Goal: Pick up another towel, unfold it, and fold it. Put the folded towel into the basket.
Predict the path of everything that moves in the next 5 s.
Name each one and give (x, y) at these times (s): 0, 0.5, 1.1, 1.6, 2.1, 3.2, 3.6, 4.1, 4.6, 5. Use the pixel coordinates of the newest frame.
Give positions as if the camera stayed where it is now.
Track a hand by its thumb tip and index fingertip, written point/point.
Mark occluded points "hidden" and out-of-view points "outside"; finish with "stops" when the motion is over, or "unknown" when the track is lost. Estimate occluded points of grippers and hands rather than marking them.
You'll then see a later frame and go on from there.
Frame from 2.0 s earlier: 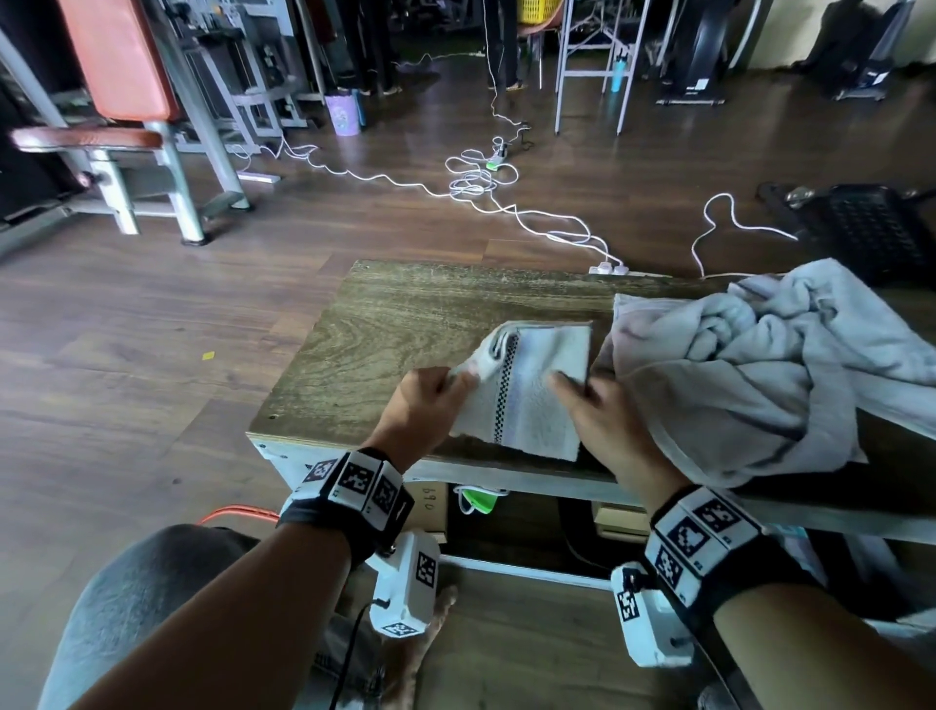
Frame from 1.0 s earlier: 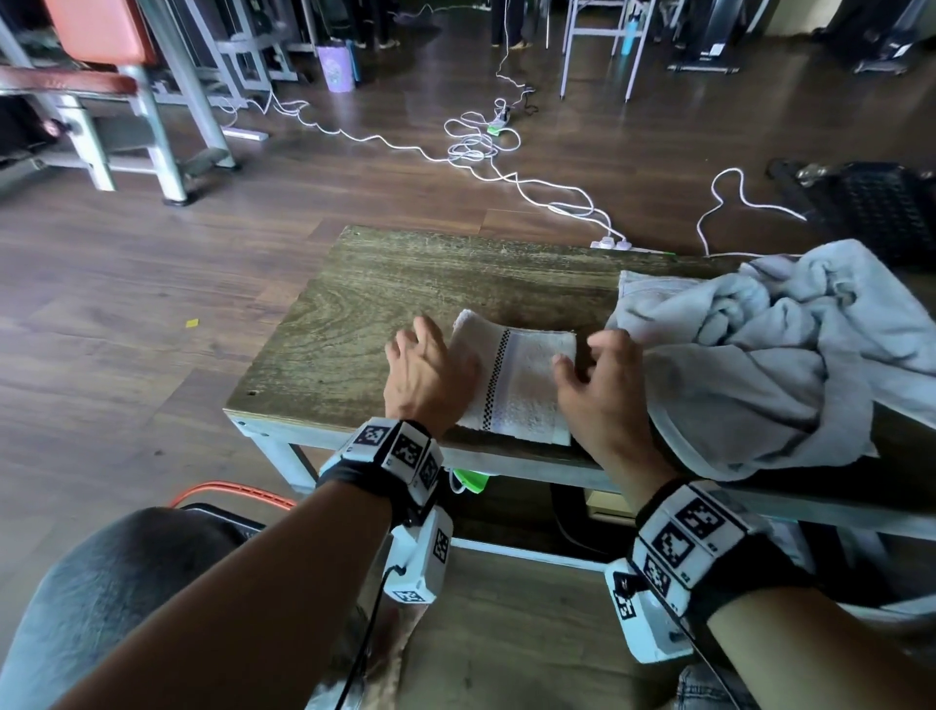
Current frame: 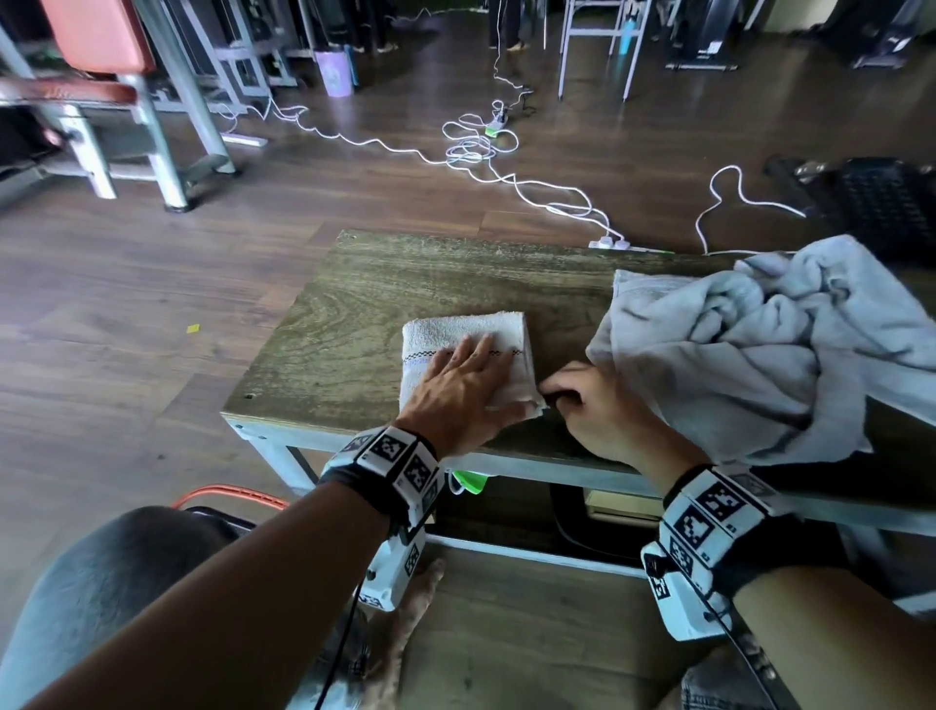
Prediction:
folded white towel with checkered stripe: (468, 363) (465, 380) (481, 390) (478, 378) (469, 379) (451, 366) (169, 295) (108, 543) (210, 601) (222, 615)
left hand: (535, 409)/(514, 352) (528, 396)/(535, 367) (472, 345)/(490, 337) (473, 371)/(465, 329) (451, 361)/(448, 326) (453, 323)/(448, 330) (173, 254)/(188, 231) (93, 562)/(47, 562) (208, 652)/(184, 640) (228, 638)/(209, 637)
right hand: (563, 396)/(535, 394) (545, 436)/(512, 415) (497, 322)/(502, 317) (462, 353)/(470, 327) (478, 362)/(491, 327) (514, 364)/(517, 382) (327, 314)/(300, 301) (174, 492)/(187, 479) (220, 569)/(196, 550) (240, 561)/(230, 572)

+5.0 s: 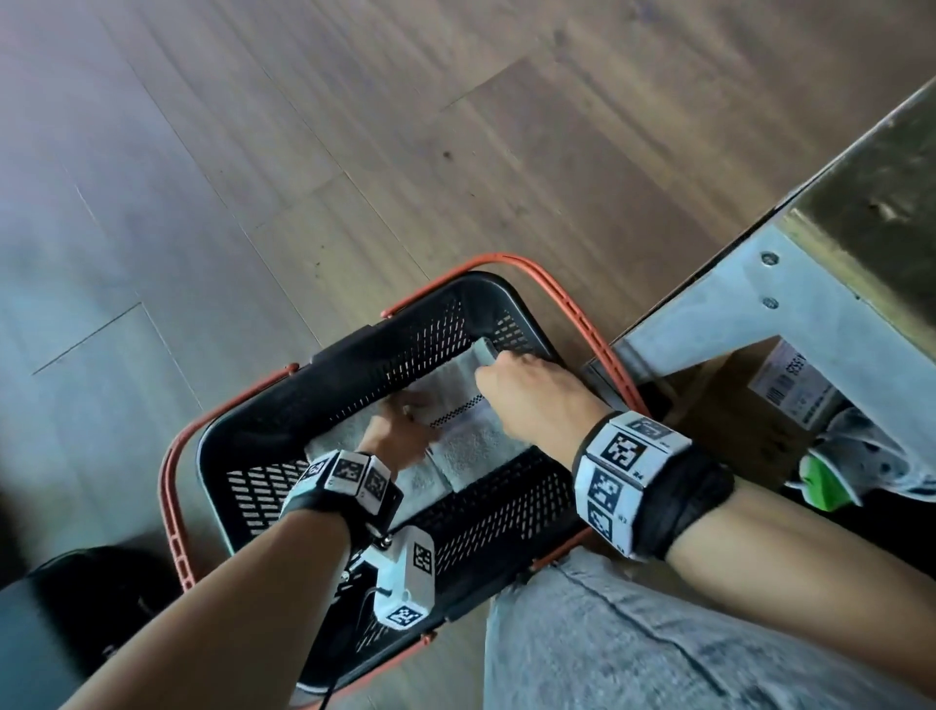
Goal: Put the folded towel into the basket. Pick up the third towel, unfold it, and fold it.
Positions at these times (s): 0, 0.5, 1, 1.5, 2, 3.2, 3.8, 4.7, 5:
folded white towel with checkered stripe: (464, 417) (467, 420) (497, 515) hidden hidden hidden hidden hidden hidden
left hand: (453, 436)/(431, 409) (435, 416)/(444, 407) (665, 329)/(649, 347) unknown
right hand: (517, 387)/(496, 384) (530, 371)/(517, 376) (926, 403)/(893, 386) unknown

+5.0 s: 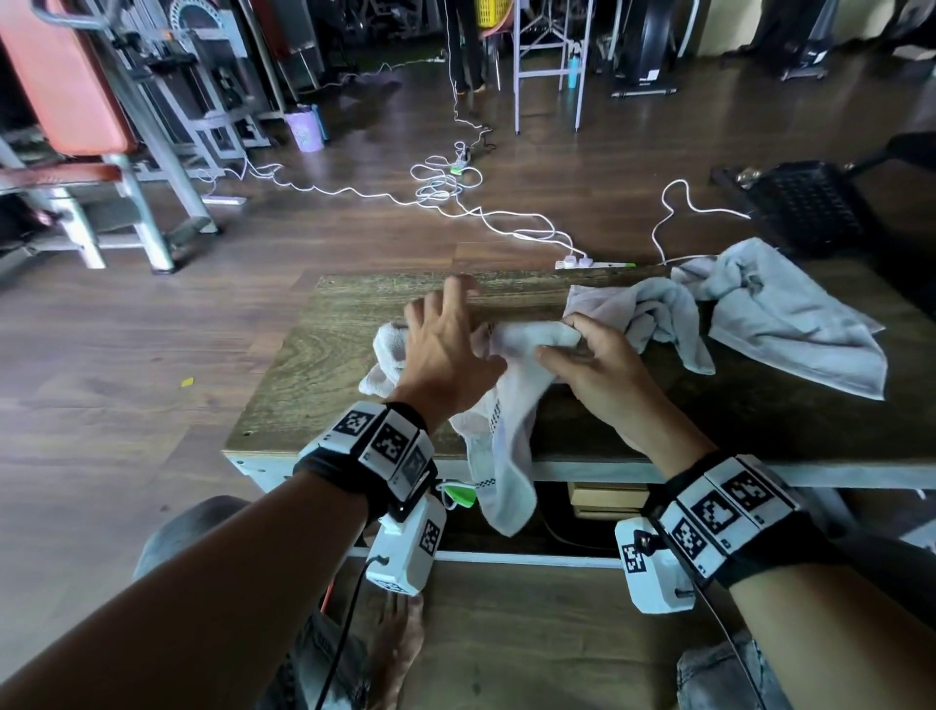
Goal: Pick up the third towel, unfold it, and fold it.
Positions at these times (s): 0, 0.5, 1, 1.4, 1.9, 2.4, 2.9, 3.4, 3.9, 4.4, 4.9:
white hand towel with checkered stripe: (497, 388) (503, 398) (486, 390) (443, 384) (454, 382) (465, 177) (470, 207) (457, 270) (417, 384) (433, 371) (459, 352)
left hand: (504, 353)/(486, 306) (484, 311)/(470, 343) (448, 320)/(457, 317) (381, 363)/(382, 378) (441, 367)/(448, 370) (406, 157)/(405, 153) (398, 175)/(403, 175) (365, 311)/(362, 316) (329, 363)/(296, 390) (340, 321)/(323, 338) (383, 274)/(375, 291)
right hand: (532, 351)/(544, 353) (526, 381)/(545, 391) (523, 376)/(539, 388) (541, 353)/(537, 367) (486, 385)/(487, 397) (545, 139)/(537, 139) (556, 169)/(558, 166) (567, 298)/(567, 298) (581, 389)/(605, 400) (564, 295)/(568, 307) (533, 274)/(544, 275)

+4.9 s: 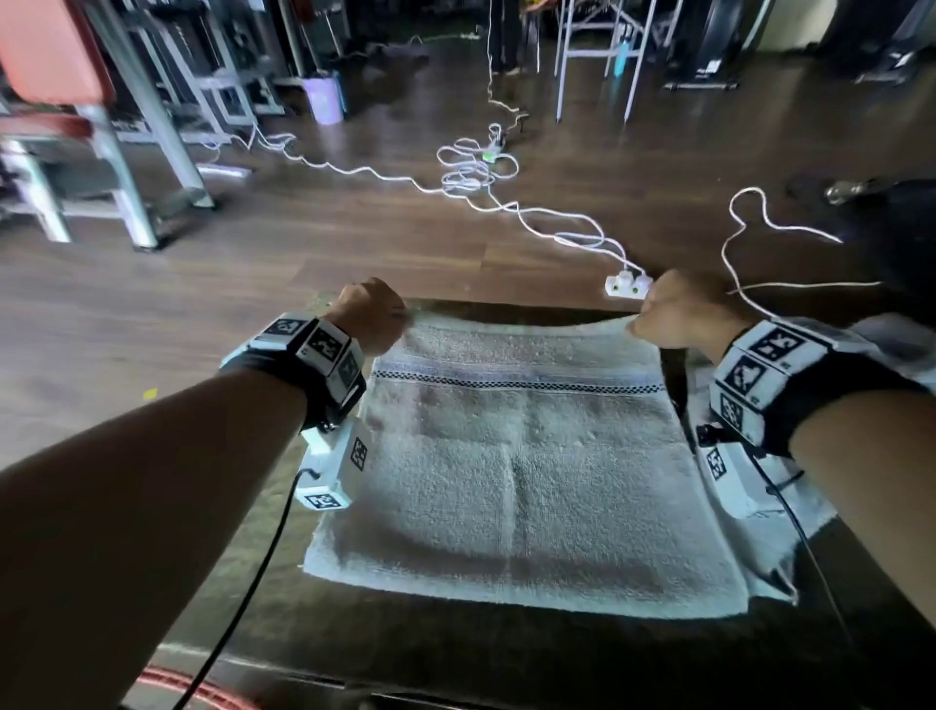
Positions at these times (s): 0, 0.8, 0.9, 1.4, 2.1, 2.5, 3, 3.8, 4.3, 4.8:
white hand towel with checkered stripe: (524, 461) (581, 531) (598, 587) (558, 589) (614, 597) (638, 581) (638, 585) (623, 594) stops
left hand: (406, 308)/(391, 332) (472, 472)/(487, 455) (532, 567)/(535, 526) (712, 588)/(703, 559) (731, 535)/(715, 521) (784, 483)/(772, 514) (736, 463)/(739, 474) (708, 498)/(740, 493) (715, 492)/(739, 496) (720, 505)/(746, 509)
right hand: (633, 325)/(648, 327) (700, 475)/(709, 464) (712, 582)/(722, 576) (727, 614)/(740, 576) (770, 544)/(795, 525) (808, 523)/(822, 514) (767, 520)/(784, 514) (755, 491)/(759, 488) (756, 489)/(762, 484) (751, 496)/(734, 462)

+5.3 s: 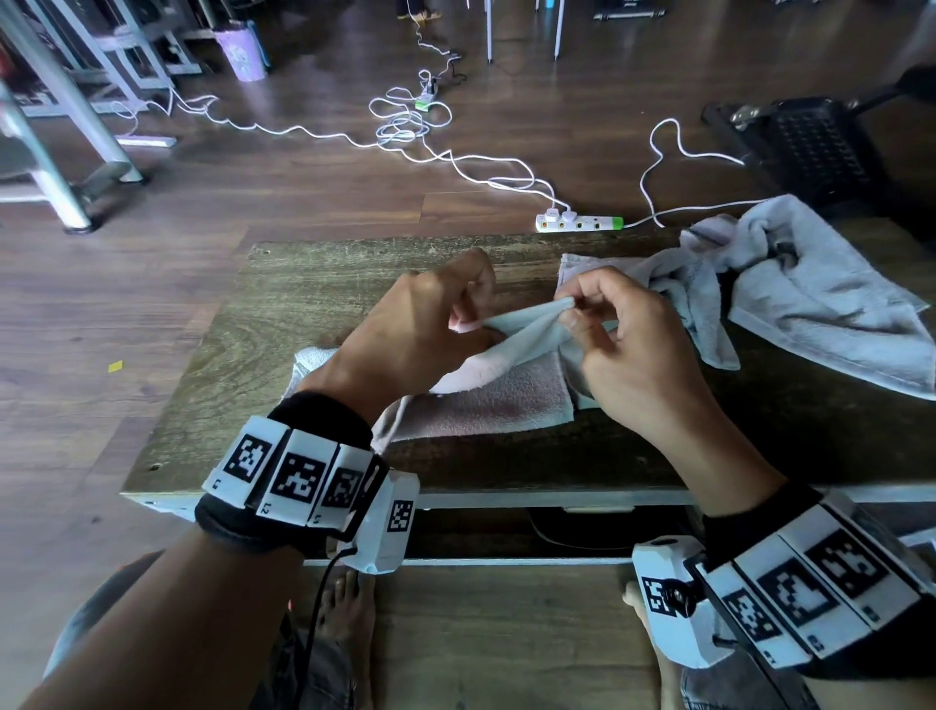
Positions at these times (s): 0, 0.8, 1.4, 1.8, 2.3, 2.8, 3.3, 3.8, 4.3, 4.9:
white hand towel with checkered stripe: (475, 381) (480, 379) (422, 375) (430, 377) (425, 382) (426, 394) (426, 391) (362, 242) (353, 299) (419, 449)
left hand: (491, 336)/(479, 311) (449, 392)/(443, 353) (279, 371)/(248, 383) (245, 339)/(240, 348) (222, 359)/(218, 345) (251, 371)/(186, 400) (238, 364)/(198, 389) (25, 12)/outside (71, 247)/(86, 265) (261, 417)/(252, 425)
right hand: (567, 311)/(558, 299) (587, 292)/(575, 282) (620, 275)/(610, 261) (644, 291)/(629, 285) (640, 293)/(624, 285) (641, 296)/(627, 290) (645, 288)/(629, 286) outside (603, 194)/(586, 197) (562, 367)/(562, 380)

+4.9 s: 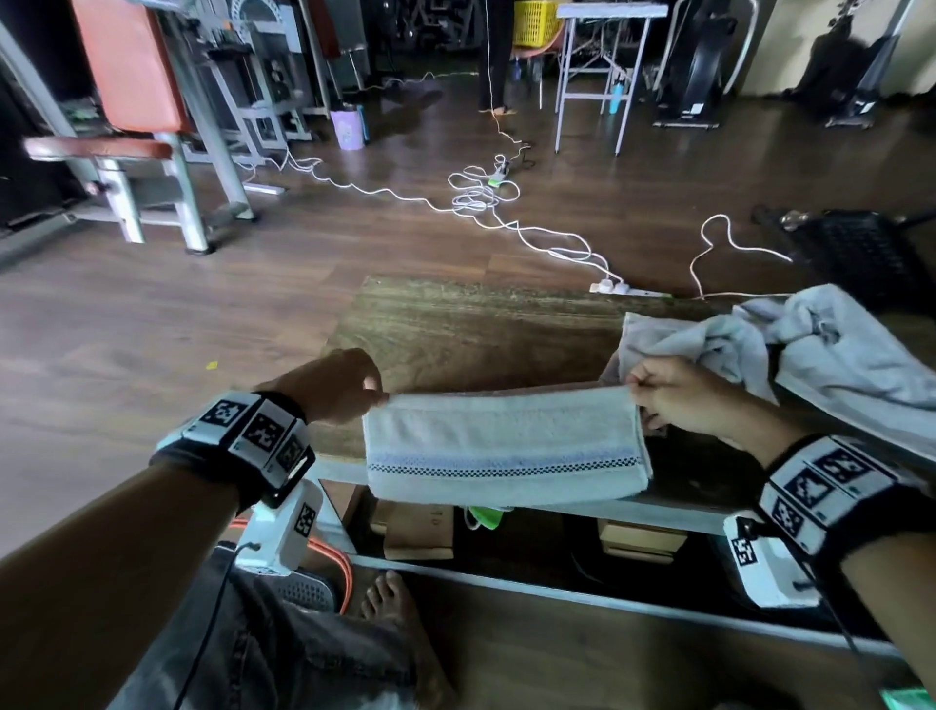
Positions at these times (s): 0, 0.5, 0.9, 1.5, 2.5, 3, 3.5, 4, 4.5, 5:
white hand towel with checkered stripe: (506, 444) (498, 442) (495, 396) (497, 397) (495, 409) (492, 430) stops
left hand: (389, 398)/(377, 405) (390, 400)/(386, 397) (393, 344)/(384, 348) (387, 413)/(366, 418) (415, 443)/(440, 436) (500, 419)/(495, 380) (494, 420)/(489, 380) (466, 423)/(448, 381) (447, 426)/(416, 382) (416, 447)/(397, 432)
right hand: (630, 394)/(629, 404) (600, 391)/(593, 387) (610, 342)/(604, 348) (627, 423)/(627, 431) (584, 452)/(574, 447) (497, 412)/(498, 383) (505, 419)/(514, 383) (537, 423)/(556, 386) (553, 444)/(573, 428) (552, 444)/(565, 419)

